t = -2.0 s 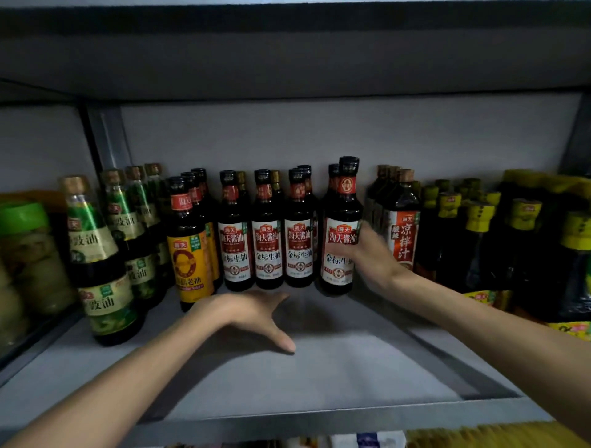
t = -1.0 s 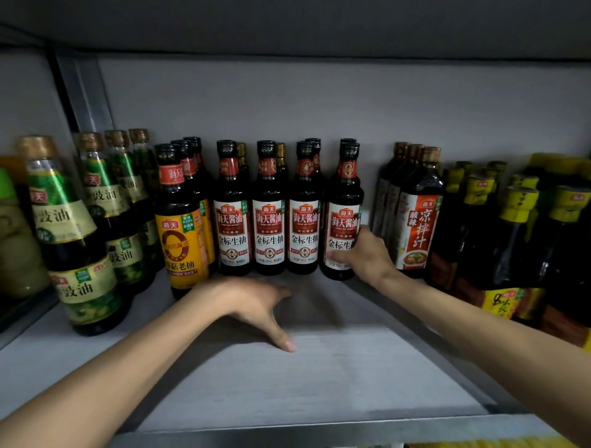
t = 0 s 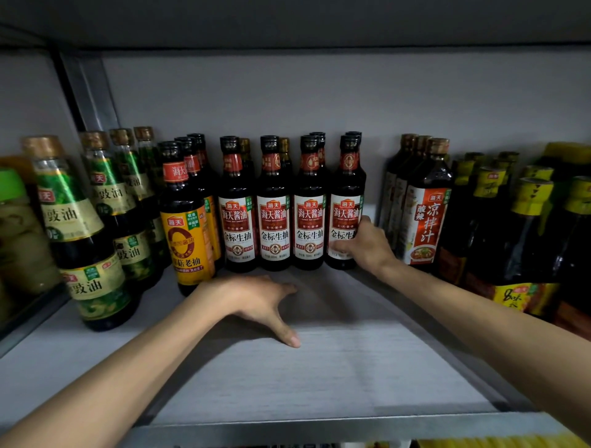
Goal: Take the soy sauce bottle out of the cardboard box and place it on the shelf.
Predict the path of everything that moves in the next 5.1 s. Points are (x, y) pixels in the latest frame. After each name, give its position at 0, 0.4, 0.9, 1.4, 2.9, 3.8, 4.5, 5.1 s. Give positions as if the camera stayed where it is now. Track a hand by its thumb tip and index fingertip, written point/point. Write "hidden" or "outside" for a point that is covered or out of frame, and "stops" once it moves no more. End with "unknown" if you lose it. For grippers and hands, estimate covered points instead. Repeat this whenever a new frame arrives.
left hand: (301, 343)/(301, 283) (301, 342)/(301, 283) (301, 340)/(293, 283) (407, 429)/(426, 420) outside outside outside outside
right hand: (331, 246)/(344, 224) (332, 248)/(345, 225) (334, 261)/(353, 237) outside outside outside outside outside

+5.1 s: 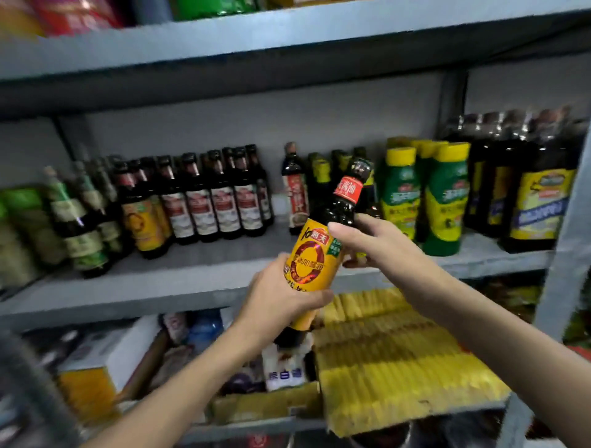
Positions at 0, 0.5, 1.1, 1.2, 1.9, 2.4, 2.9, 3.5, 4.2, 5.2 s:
soy sauce bottle with yellow label: (319, 254) (122, 226) (119, 222) (123, 222) (127, 225) (128, 225) (131, 221) (131, 221) (122, 219) hidden
left hand: (326, 298)/(304, 272) (108, 258)/(121, 238) (124, 256)/(123, 237) (127, 255)/(126, 237) (133, 258)/(133, 237) (133, 255)/(132, 234) (135, 251)/(133, 232) (135, 252)/(134, 233) (122, 260)/(106, 232) outside
right hand: (317, 227)/(317, 225) (95, 207)/(114, 195) (91, 217)/(106, 192) (93, 218)/(109, 193) (95, 222)/(117, 194) (100, 222)/(115, 202) (107, 221)/(118, 203) (107, 221)/(120, 202) (119, 241)/(145, 222) outside

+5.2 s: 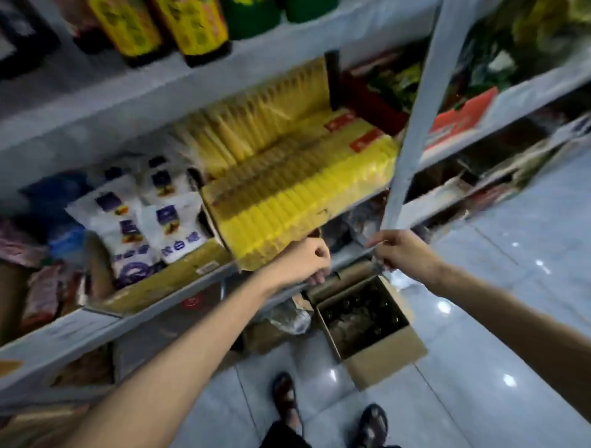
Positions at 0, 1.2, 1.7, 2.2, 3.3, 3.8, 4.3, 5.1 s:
soy sauce bottle with red and white label: hidden (372, 319) (390, 278) (455, 187) hidden hidden outside outside
left hand: (324, 268)/(329, 269) (329, 338)/(320, 332) (372, 316)/(365, 289) (430, 239)/(405, 202) outside outside outside outside
right hand: (383, 261)/(374, 259) (375, 326)/(378, 324) (387, 281)/(389, 279) (441, 130)/(453, 145) outside outside outside outside

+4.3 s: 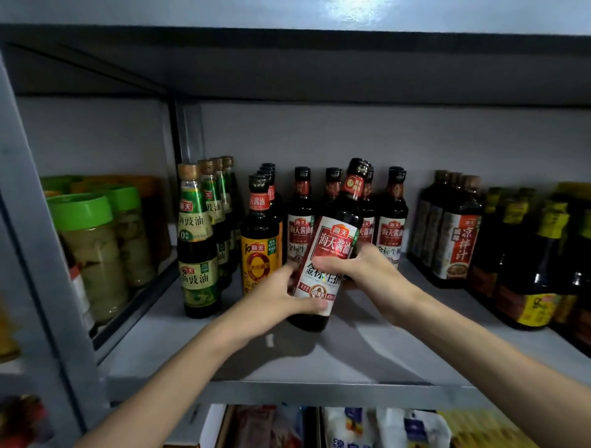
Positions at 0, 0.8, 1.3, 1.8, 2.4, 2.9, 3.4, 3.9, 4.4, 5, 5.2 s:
soy sauce bottle with red and white label: (332, 251) (304, 243) (303, 243) stops
left hand: (328, 307)/(320, 269) (299, 366)/(303, 313) (308, 368)/(316, 312) (307, 369)/(315, 317) (307, 371)/(313, 319) (307, 370)/(311, 319) (426, 348)/(425, 322) outside outside outside outside
right hand: (318, 266)/(314, 257) (291, 264)/(304, 231) (290, 275)/(307, 246) (289, 269)/(305, 245) (289, 270)/(305, 245) (294, 282)/(309, 255) (463, 341)/(452, 323) outside outside outside outside

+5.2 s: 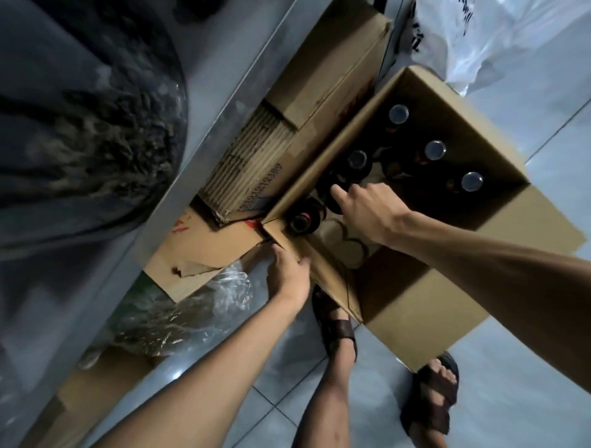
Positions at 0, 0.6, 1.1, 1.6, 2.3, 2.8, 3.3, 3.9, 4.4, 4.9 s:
left hand: (303, 260)/(274, 247) (575, 439)/(414, 261) unknown

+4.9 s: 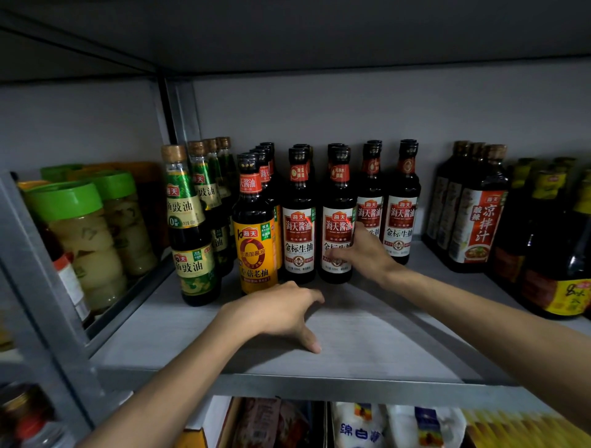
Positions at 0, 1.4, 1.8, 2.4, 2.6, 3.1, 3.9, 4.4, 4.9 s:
left hand: (320, 349)/(326, 293) (335, 317)/(319, 267) (336, 300)/(317, 248) (333, 307)/(317, 267) (344, 297)/(332, 270) outside outside outside outside
right hand: (327, 254)/(331, 231) (282, 160)/(286, 150) (287, 161)/(287, 157) (290, 157)/(291, 143) (325, 212)/(325, 212) outside outside outside outside

